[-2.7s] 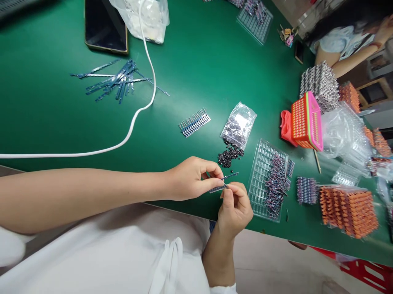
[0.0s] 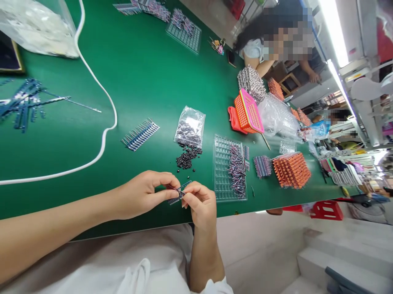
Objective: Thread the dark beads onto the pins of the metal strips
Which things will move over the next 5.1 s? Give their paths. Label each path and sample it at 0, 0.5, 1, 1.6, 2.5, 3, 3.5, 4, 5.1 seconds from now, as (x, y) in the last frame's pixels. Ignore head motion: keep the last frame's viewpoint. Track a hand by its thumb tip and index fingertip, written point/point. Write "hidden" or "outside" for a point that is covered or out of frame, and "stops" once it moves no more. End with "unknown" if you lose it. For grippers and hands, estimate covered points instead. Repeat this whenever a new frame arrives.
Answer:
blue metal pin strip: (177, 196) (176, 191) (173, 185) (168, 173) (167, 174) (168, 177) (177, 187) (178, 189) (181, 185)
single metal pin with dark bead: (182, 194) (228, 187) (243, 187) hidden hidden hidden hidden hidden hidden
left hand: (180, 192)/(177, 199) (182, 187)/(176, 193) (180, 179)/(176, 184) (174, 167)/(170, 172) (173, 166)/(170, 171) (174, 170)/(171, 174) (181, 182)/(177, 183) (180, 187)/(180, 186) (178, 189)/(178, 190)
right hand: (185, 195)/(184, 194) (234, 193)/(231, 191) (245, 190)/(244, 188) (192, 177)/(187, 170) (185, 179)/(181, 175) (185, 175)/(183, 178) (188, 184)/(187, 183) stops

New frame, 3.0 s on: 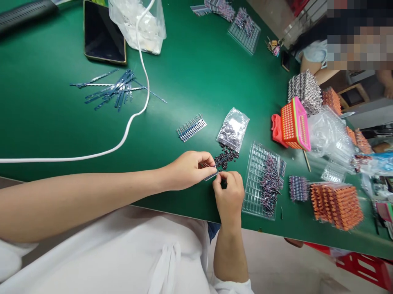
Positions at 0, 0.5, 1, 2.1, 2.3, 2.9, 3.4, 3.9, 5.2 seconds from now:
blue metal pin strip: (211, 175) (218, 187) (218, 189) (222, 186) (222, 187) (220, 185) (219, 186) stops
left hand: (219, 170)/(214, 173) (225, 185)/(220, 184) (224, 189)/(223, 188) (222, 191)/(221, 192) (222, 190)/(221, 192) (224, 186)/(221, 187) (224, 185)/(220, 187) (224, 185)/(220, 187) (222, 187)/(221, 187)
right hand: (222, 177)/(219, 178) (226, 186)/(226, 186) (226, 187)/(228, 186) (225, 187)/(228, 186) (225, 187)/(228, 186) (227, 190)/(227, 191) stops

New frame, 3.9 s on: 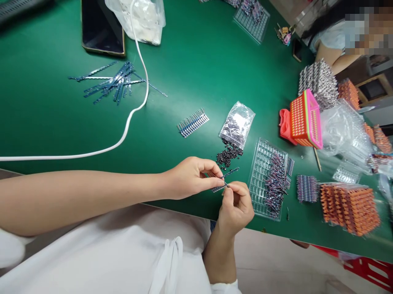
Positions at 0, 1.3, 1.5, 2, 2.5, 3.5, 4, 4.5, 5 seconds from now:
blue metal pin strip: (220, 185) (219, 187) (220, 187) (219, 187) (219, 187) (215, 190) (214, 191) (212, 194) (211, 194)
left hand: (225, 183)/(221, 185) (223, 186)/(222, 186) (223, 186)/(221, 186) (224, 186)/(221, 187) (223, 186)/(221, 187) (222, 186)/(217, 188) (221, 188)/(216, 190) (219, 191)/(214, 195) (217, 190)/(213, 194)
right hand: (227, 188)/(227, 189) (226, 188)/(227, 190) (226, 188)/(227, 190) (226, 189)/(227, 190) (226, 188)/(227, 190) (226, 188)/(224, 190) (223, 191)/(222, 190) (220, 194)/(220, 192) (219, 193)/(220, 191)

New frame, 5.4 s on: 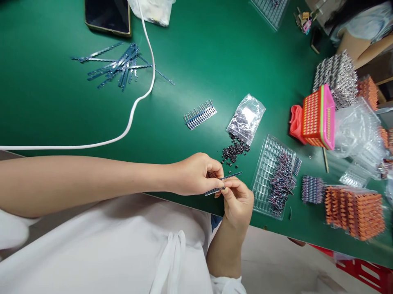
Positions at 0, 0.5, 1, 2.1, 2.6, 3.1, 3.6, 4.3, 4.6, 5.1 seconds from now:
blue metal pin strip: (216, 189) (219, 181) (223, 178) (220, 171) stops
left hand: (223, 185)/(217, 189) (225, 178)/(220, 182) (226, 178)/(222, 182) (227, 169)/(221, 171) stops
right hand: (223, 187)/(224, 186) (226, 183)/(226, 180) (230, 183)/(226, 181) (262, 202)/(262, 196) (235, 174)/(230, 165) (234, 181)/(230, 174) (229, 175)/(226, 174) (232, 176)/(229, 175) (234, 182)/(231, 178) (229, 182)/(226, 174)

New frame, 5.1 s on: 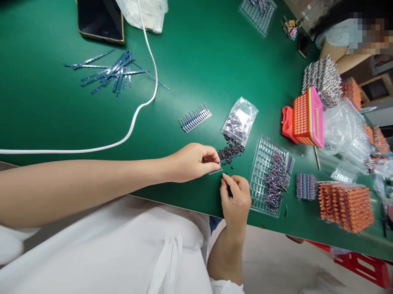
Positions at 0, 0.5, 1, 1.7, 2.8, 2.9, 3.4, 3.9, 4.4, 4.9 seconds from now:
blue metal pin strip: (216, 171) (215, 172) (224, 181) (225, 186) (227, 188) (227, 188) (224, 180) (223, 180) (222, 181) (219, 186)
left hand: (221, 167)/(217, 169) (221, 169)/(217, 171) (221, 182)/(222, 184) (221, 187)/(220, 194) (223, 189)/(225, 192) (223, 189)/(224, 192) (228, 179)/(223, 180) (227, 180)/(224, 181) (226, 180)/(222, 181) (225, 184)/(220, 185)
right hand: (226, 182)/(222, 175) (225, 180)/(221, 174) (228, 183)/(225, 179) (230, 183)/(233, 178) (231, 182)/(235, 180) (230, 182)/(234, 180) (231, 185)/(232, 187) (229, 184)/(229, 187) (227, 185)/(228, 188) (225, 188)/(225, 189)

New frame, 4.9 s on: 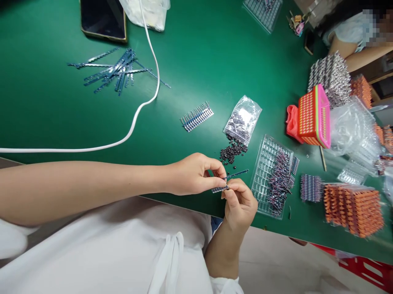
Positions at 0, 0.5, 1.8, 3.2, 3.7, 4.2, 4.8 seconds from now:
blue metal pin strip: (221, 187) (223, 184) (219, 189) (216, 191) (215, 193) (216, 192) (218, 187)
left hand: (227, 185)/(222, 186) (225, 183)/(223, 184) (225, 185)/(220, 186) (222, 187)/(216, 193) (220, 190)/(216, 197) (219, 191)/(215, 198) (225, 184)/(220, 184)
right hand: (227, 189)/(227, 190) (228, 187)/(228, 189) (230, 189)/(227, 188) (222, 190)/(223, 188) (220, 192)/(221, 191) (220, 193)/(220, 191) (230, 186)/(227, 182)

